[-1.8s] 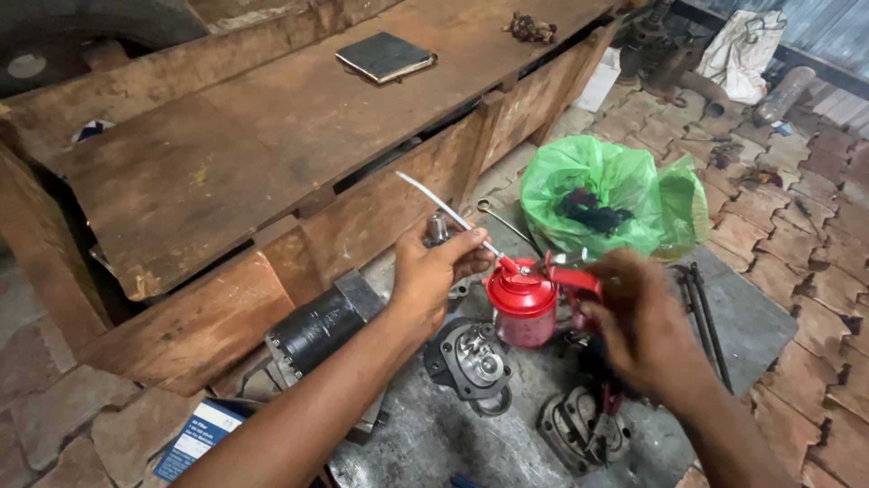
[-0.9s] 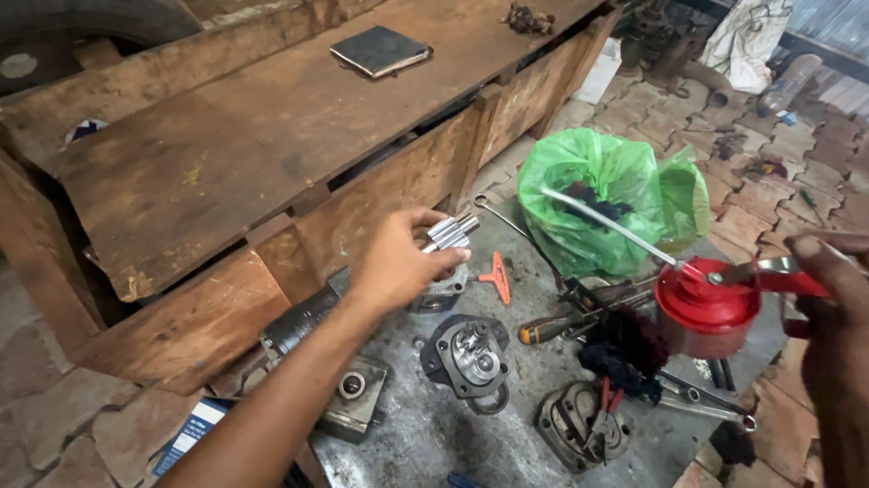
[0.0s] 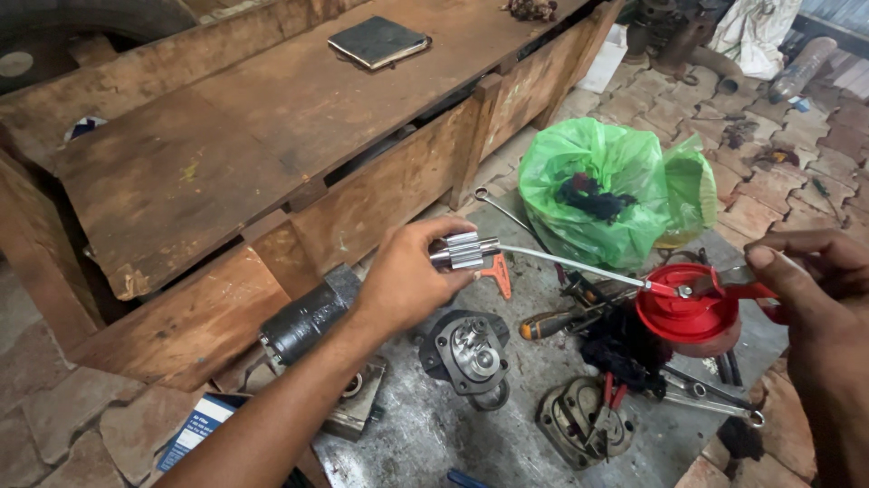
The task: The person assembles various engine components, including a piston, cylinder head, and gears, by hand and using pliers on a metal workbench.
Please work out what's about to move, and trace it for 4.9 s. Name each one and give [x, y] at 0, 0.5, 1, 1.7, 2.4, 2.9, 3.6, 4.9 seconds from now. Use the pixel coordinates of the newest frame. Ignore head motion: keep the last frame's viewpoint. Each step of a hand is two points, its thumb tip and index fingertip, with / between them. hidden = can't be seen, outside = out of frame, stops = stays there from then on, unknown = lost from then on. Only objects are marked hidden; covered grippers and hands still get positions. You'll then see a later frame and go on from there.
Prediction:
steel gear with short shaft: [464, 251] [464, 249] [464, 249] [464, 246] [462, 246] [461, 246] [461, 246] [447, 263]
left hand: [474, 274]/[473, 233] [473, 276]/[472, 230] [473, 275]/[473, 229] [473, 272]/[474, 229] [471, 272]/[470, 226] [472, 272]/[470, 227] [472, 271]/[468, 225] [458, 243]/[461, 245]
right hand: [759, 257]/[763, 253] [755, 256]/[758, 249] [760, 254]/[758, 245] [755, 255]/[752, 245] [753, 256]/[748, 244] [752, 255]/[746, 245] [755, 258]/[745, 244] [757, 250]/[759, 249]

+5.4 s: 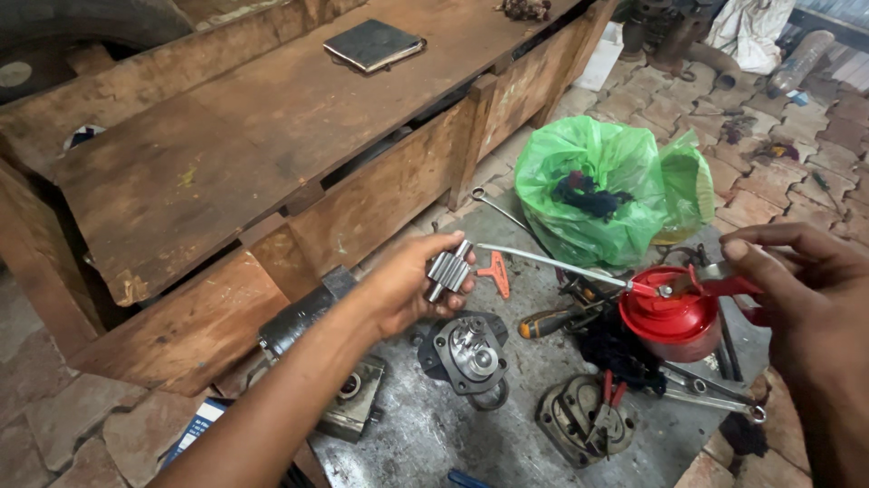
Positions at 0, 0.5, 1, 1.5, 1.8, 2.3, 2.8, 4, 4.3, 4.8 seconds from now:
red oil can with long spout: [669, 313] [664, 316] [664, 317] [672, 312] [675, 312] [672, 313] [651, 319] [654, 325] [653, 325] [565, 282]
steel gear with short shaft: [449, 271] [453, 273] [456, 273] [452, 266] [442, 264] [447, 252] [451, 242] [458, 244] [459, 245] [442, 257]
left hand: [459, 234]/[469, 260] [466, 235]/[473, 263] [470, 236]/[472, 259] [456, 229]/[471, 260] [457, 228]/[463, 257] [439, 219]/[462, 236] [440, 214]/[464, 234] [446, 218]/[471, 238] [445, 219]/[469, 236] [408, 199]/[461, 237]
right hand: [732, 248]/[734, 242] [725, 249]/[725, 242] [728, 248]/[721, 244] [747, 243]/[741, 242] [747, 244]/[747, 242] [738, 247]/[740, 243] [716, 250]/[710, 246] [719, 250]/[709, 240] [723, 249]/[716, 243] [616, 236]/[614, 240]

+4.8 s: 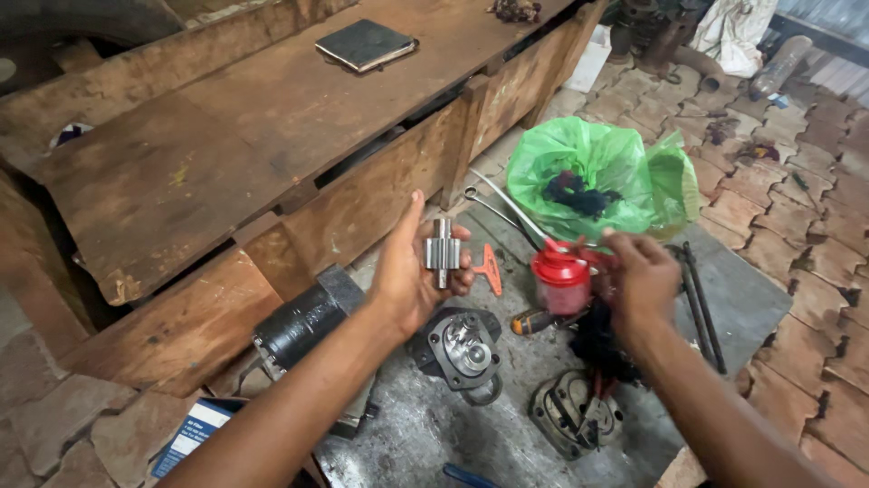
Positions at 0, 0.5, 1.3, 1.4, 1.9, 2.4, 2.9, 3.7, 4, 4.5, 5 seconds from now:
red oil can with long spout: [562, 278] [545, 264] [534, 268] stops
steel gear with short shaft: [443, 253] [447, 257] [447, 257] [461, 253] [495, 251] [505, 259] [543, 247] [528, 265] [539, 318] [534, 321] [511, 333]
left hand: [409, 195]/[460, 234] [463, 220]/[476, 234] [435, 234]/[465, 217] [442, 229]/[480, 222] [471, 229]/[490, 254] [481, 241]/[502, 263] [492, 269]/[499, 227] [498, 277]/[504, 256] [455, 330]/[483, 282] [465, 355]/[488, 314] [470, 354]/[480, 314]
right hand: [612, 233]/[610, 237] [595, 246]/[586, 256] [460, 292]/[477, 265] [472, 285]/[488, 261] [520, 271]/[524, 245] [532, 257]/[529, 249] [554, 266]/[544, 235] [527, 287]/[525, 253] [534, 340]/[532, 295] [539, 346]/[533, 310] [509, 357]/[498, 320]

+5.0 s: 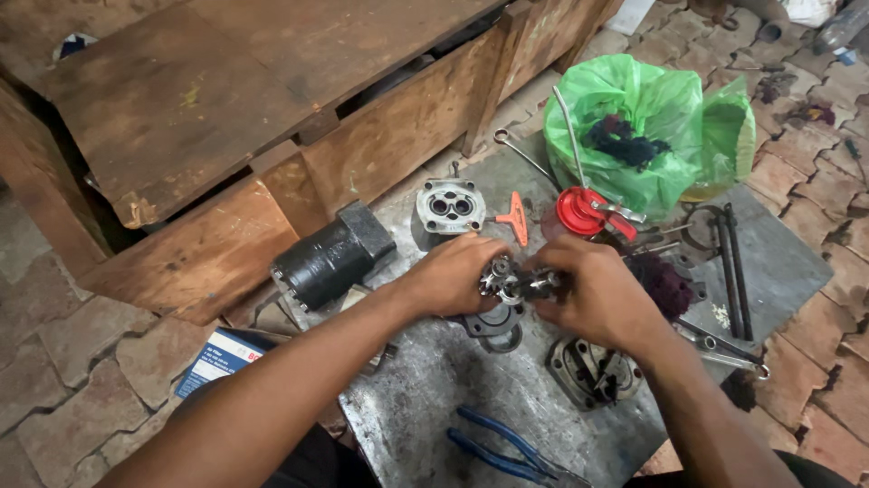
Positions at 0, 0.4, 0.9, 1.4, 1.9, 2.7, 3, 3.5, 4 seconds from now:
steel gear with short shaft: [539, 283] [525, 283] [523, 281] [522, 283] [525, 278] [497, 292] [495, 294] [507, 288] [489, 295]
left hand: [491, 303]/[505, 263] [494, 303]/[508, 262] [496, 302]/[511, 256] [482, 296]/[495, 258] [490, 302]/[493, 256] [464, 309]/[482, 265] [462, 307]/[483, 262] [458, 310]/[474, 266] [458, 308]/[475, 261]
right hand: [535, 308]/[526, 269] [522, 307]/[516, 270] [520, 304]/[517, 268] [532, 309]/[527, 264] [520, 302]/[530, 267] [472, 318]/[511, 291] [470, 317]/[506, 309] [521, 304]/[525, 284] [493, 336]/[496, 325]

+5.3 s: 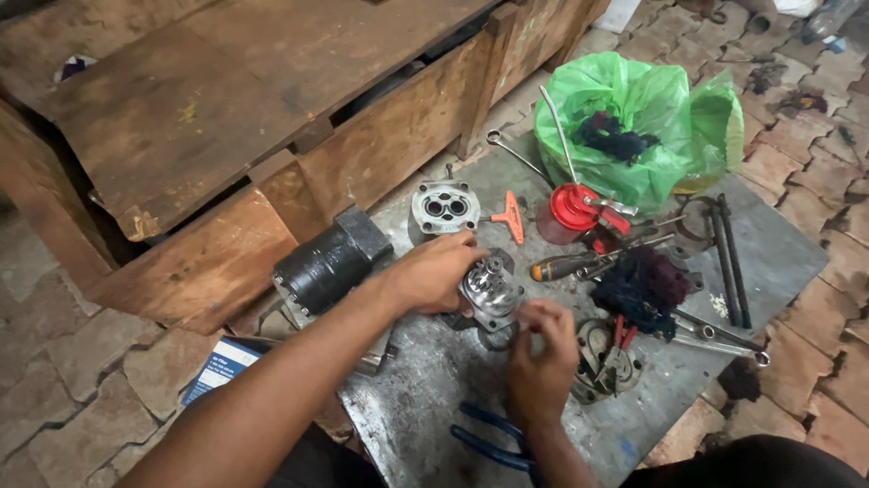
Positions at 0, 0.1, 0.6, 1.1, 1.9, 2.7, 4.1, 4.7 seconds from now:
steel gear with short shaft: [497, 291] [492, 295] [504, 291] [495, 296] [487, 296] [503, 277] [517, 290] [514, 298]
left hand: [463, 314]/[486, 255] [462, 314]/[486, 252] [463, 319]/[491, 251] [463, 313]/[491, 252] [445, 314]/[492, 260] [453, 318]/[496, 261] [465, 317]/[491, 251] [469, 318]/[505, 261]
right hand: [522, 327]/[519, 311] [506, 336]/[515, 319] [571, 304]/[597, 284] [517, 329]/[533, 304] [495, 322]/[512, 287] [495, 309]/[506, 259] [516, 319]/[537, 288] [504, 323]/[527, 286]

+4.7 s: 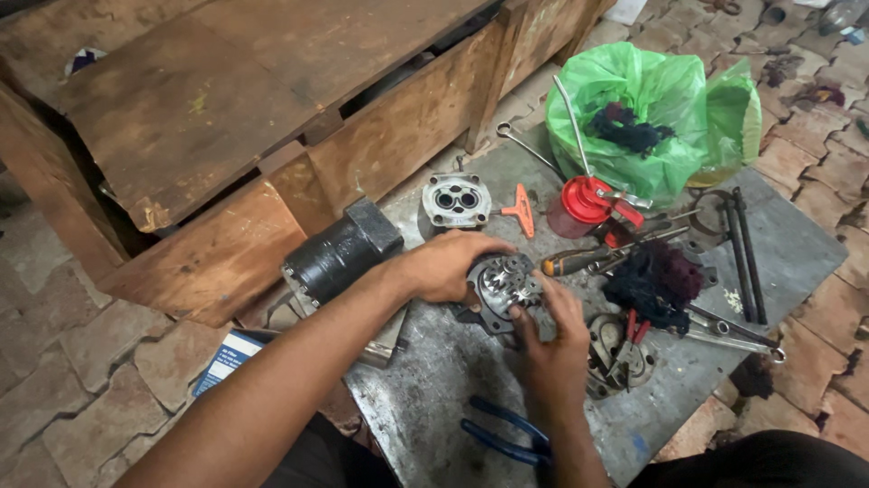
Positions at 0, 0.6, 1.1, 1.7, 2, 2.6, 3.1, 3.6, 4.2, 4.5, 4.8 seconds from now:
steel gear with short shaft: [523, 289] [524, 292] [527, 293] [525, 297] [527, 295] [517, 307] [516, 304] [521, 304] [526, 304] stops
left hand: [478, 309]/[514, 252] [494, 297]/[514, 257] [496, 303]/[529, 258] [494, 302]/[532, 251] [497, 300]/[518, 258] [479, 317]/[525, 261] [488, 302]/[513, 266] [494, 303]/[512, 270] stops
right hand: [513, 314]/[536, 277] [510, 310]/[529, 277] [508, 310]/[537, 275] [506, 312]/[537, 273] [503, 312]/[536, 283] [499, 323]/[534, 282] [498, 313]/[527, 288] [501, 300]/[536, 299] [496, 307]/[541, 294] [503, 310]/[537, 292] [498, 306]/[544, 294]

